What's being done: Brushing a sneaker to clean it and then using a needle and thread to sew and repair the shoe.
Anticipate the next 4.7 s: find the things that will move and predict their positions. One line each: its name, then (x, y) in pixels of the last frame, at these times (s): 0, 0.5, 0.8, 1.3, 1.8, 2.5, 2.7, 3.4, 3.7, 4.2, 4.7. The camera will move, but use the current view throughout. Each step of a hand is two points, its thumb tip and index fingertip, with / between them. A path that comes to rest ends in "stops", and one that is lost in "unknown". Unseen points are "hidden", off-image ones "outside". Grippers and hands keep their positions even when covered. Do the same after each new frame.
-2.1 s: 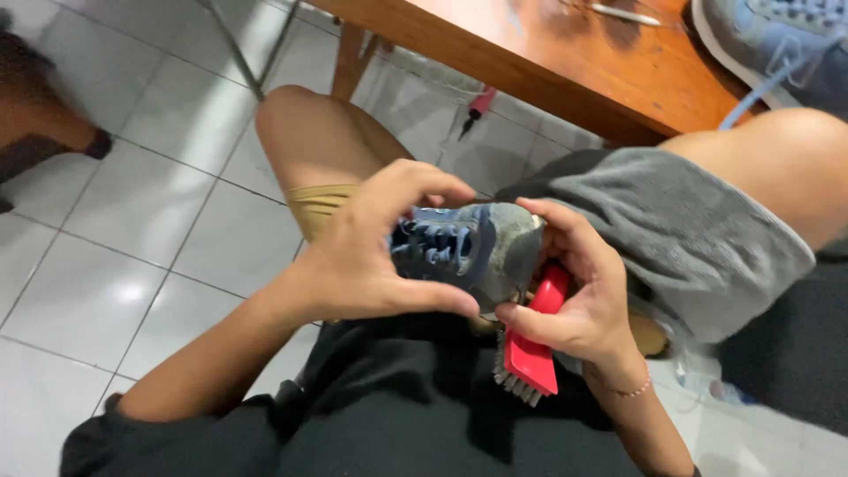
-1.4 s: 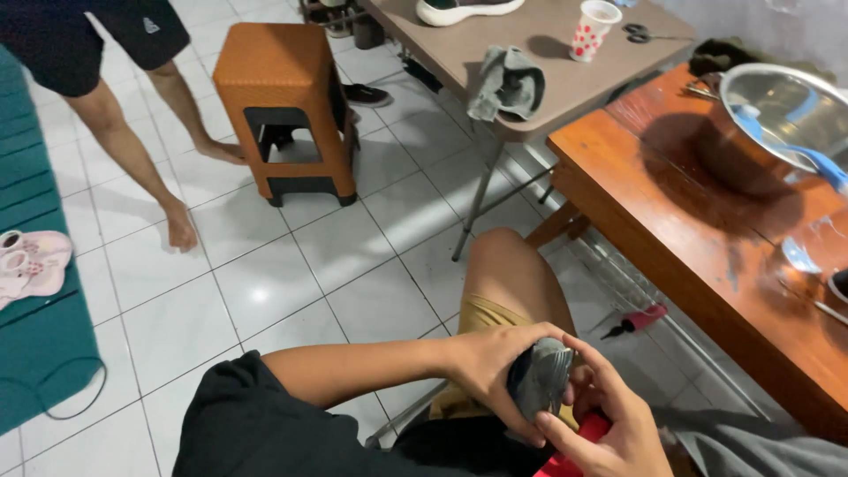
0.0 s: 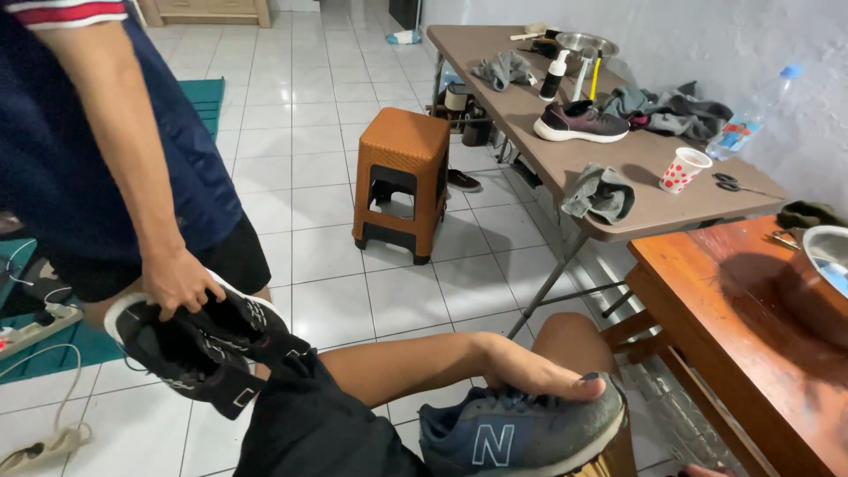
blue and gray sneaker: (517, 431) (536, 461) (548, 419) (531, 461) outside (521, 460) (518, 459) (524, 461) (514, 471) stops
red scrub brush: outside outside outside outside (712, 473) (700, 476) (756, 450) (763, 452) outside (780, 476) outside
left hand: (600, 379)/(594, 433) (625, 424)/(610, 464) (641, 357)/(652, 400) (632, 413)/(639, 475) (629, 417)/(627, 468) (619, 400)/(629, 442) (620, 402)/(628, 442) (634, 414)/(640, 460) (637, 443)/outside (637, 445)/outside (635, 449)/(624, 474)

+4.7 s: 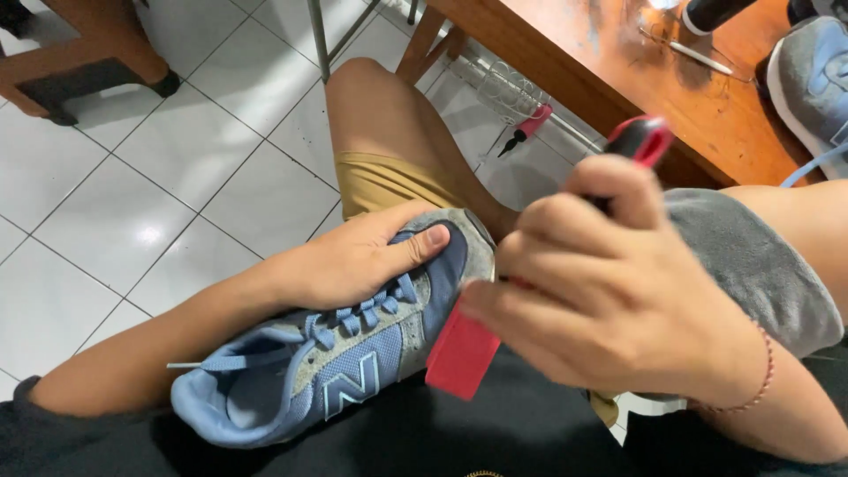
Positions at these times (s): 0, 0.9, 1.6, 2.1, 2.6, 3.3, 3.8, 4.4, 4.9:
red scrub brush: (530, 278) (586, 167) (575, 206) (625, 178) (555, 289) (567, 287) (594, 241) (556, 295) (565, 224)
left hand: (447, 228)/(457, 236) (442, 227)/(456, 239) (449, 230)/(454, 235) (443, 239)/(461, 242) (438, 241)/(467, 257) (433, 229)/(460, 245) (440, 233)/(461, 245) (446, 232)/(462, 238) (443, 217)/(444, 225)
right hand: (470, 283)/(479, 290) (526, 139)/(570, 172) (499, 191)/(569, 222) (560, 156)/(592, 170) (514, 296)/(498, 309) (520, 296)/(513, 312) (517, 242)/(540, 270) (513, 315)/(500, 315) (509, 222)/(519, 241)

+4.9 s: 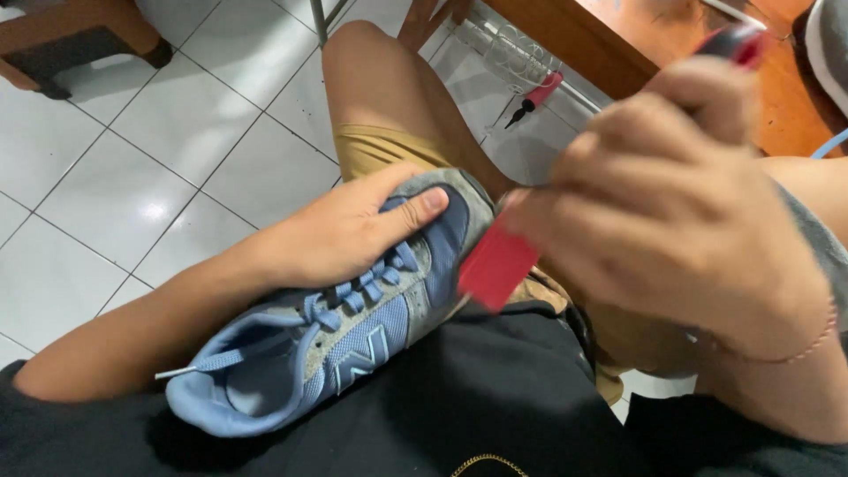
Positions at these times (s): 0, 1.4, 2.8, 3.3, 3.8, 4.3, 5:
blue and gray sneaker: (342, 318) (366, 208) (380, 211) (379, 210) (384, 208) (410, 209) (498, 232)
red scrub brush: (576, 199) (507, 203) (500, 214) (536, 219) (508, 206) (834, 135) (641, 98)
left hand: (443, 192)/(446, 201) (323, 79)/(318, 80) (343, 87)/(341, 85) (336, 81)/(338, 77) (349, 84)/(350, 82) (393, 72)/(432, 76) (588, 203)/(548, 135)
right hand: (514, 197)/(525, 218) (510, 243)/(502, 199) (526, 252)/(493, 207) (552, 273)/(535, 218) (527, 244)/(501, 204) (732, 190)/(770, 205) (575, 289)/(595, 127)

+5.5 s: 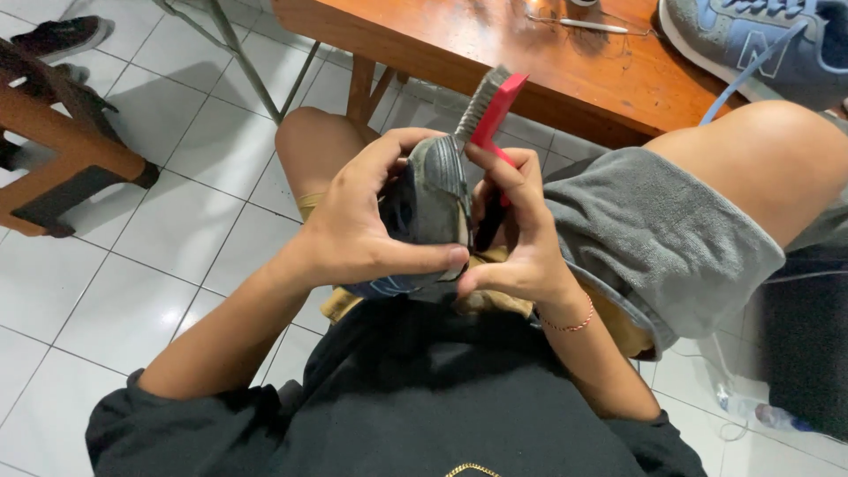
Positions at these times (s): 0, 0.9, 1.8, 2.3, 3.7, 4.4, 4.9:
blue and gray sneaker: (421, 219) (406, 201) (415, 210) (403, 212) (386, 234) stops
red scrub brush: (490, 143) (488, 152) (453, 154) (447, 172) (461, 260) (472, 257) (481, 253)
left hand: (464, 256)/(452, 143) (420, 247)/(431, 150) (426, 259)/(436, 163) (437, 301)/(412, 182) (435, 302)/(434, 251) (445, 297)/(439, 252) (446, 293)/(441, 251)
right hand: (465, 289)/(475, 146) (506, 178)/(502, 160) (419, 260)/(439, 163) (416, 256)/(440, 186) (451, 247)/(454, 246) (458, 237)/(463, 242) (467, 238)/(474, 242)

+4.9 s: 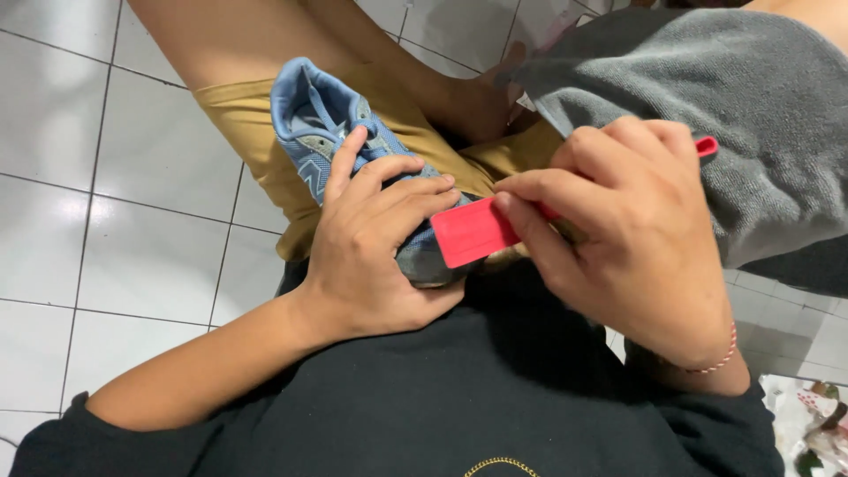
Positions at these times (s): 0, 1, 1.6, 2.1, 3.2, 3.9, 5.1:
blue and gray sneaker: (371, 172) (362, 166) (361, 167) (361, 174) (327, 174) (341, 174) (365, 165)
red scrub brush: (527, 215) (496, 235) (535, 204) (676, 238) (588, 246) (575, 245) (502, 237)
left hand: (464, 259)/(457, 202) (467, 256)/(446, 196) (463, 262)/(454, 196) (459, 254)/(459, 216) (406, 255)/(367, 227) (417, 269)/(382, 189) (403, 316)/(407, 225)
right hand: (503, 189)/(515, 196) (469, 209)/(481, 208) (513, 167)/(514, 175) (673, 197)/(678, 185) (585, 213)/(586, 207) (562, 209)/(566, 203) (482, 214)/(495, 217)

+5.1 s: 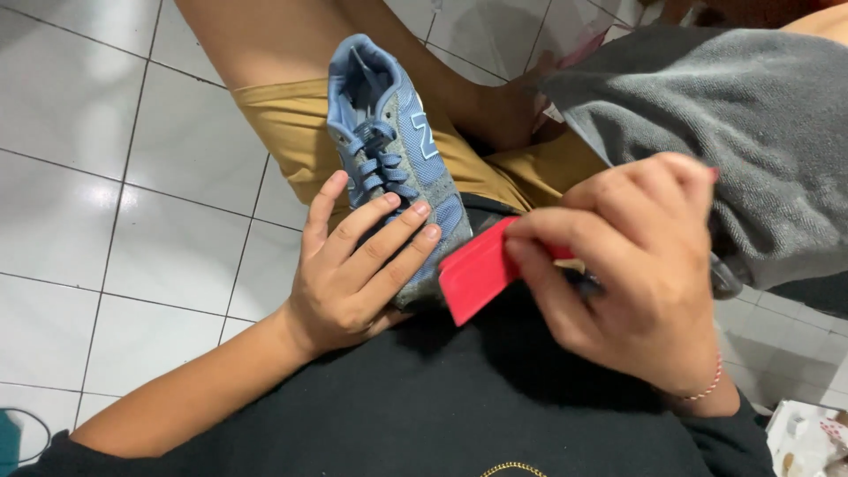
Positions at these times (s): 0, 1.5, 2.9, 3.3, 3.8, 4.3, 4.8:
blue and gray sneaker: (398, 172) (386, 172) stops
red scrub brush: (530, 249) (483, 268) (474, 247) (481, 224) (509, 179) (555, 148) (539, 161)
left hand: (427, 321)/(434, 232) (410, 307)/(406, 224) (408, 303)/(395, 223) (415, 294)/(397, 224) (409, 300)/(396, 224) (423, 296)/(421, 230) (430, 305)/(428, 233)
right hand: (511, 226)/(523, 230) (466, 265)/(475, 260) (464, 248)/(467, 238) (466, 217)/(468, 212) (487, 165)/(495, 164) (549, 123)/(555, 129) (533, 139)/(538, 141)

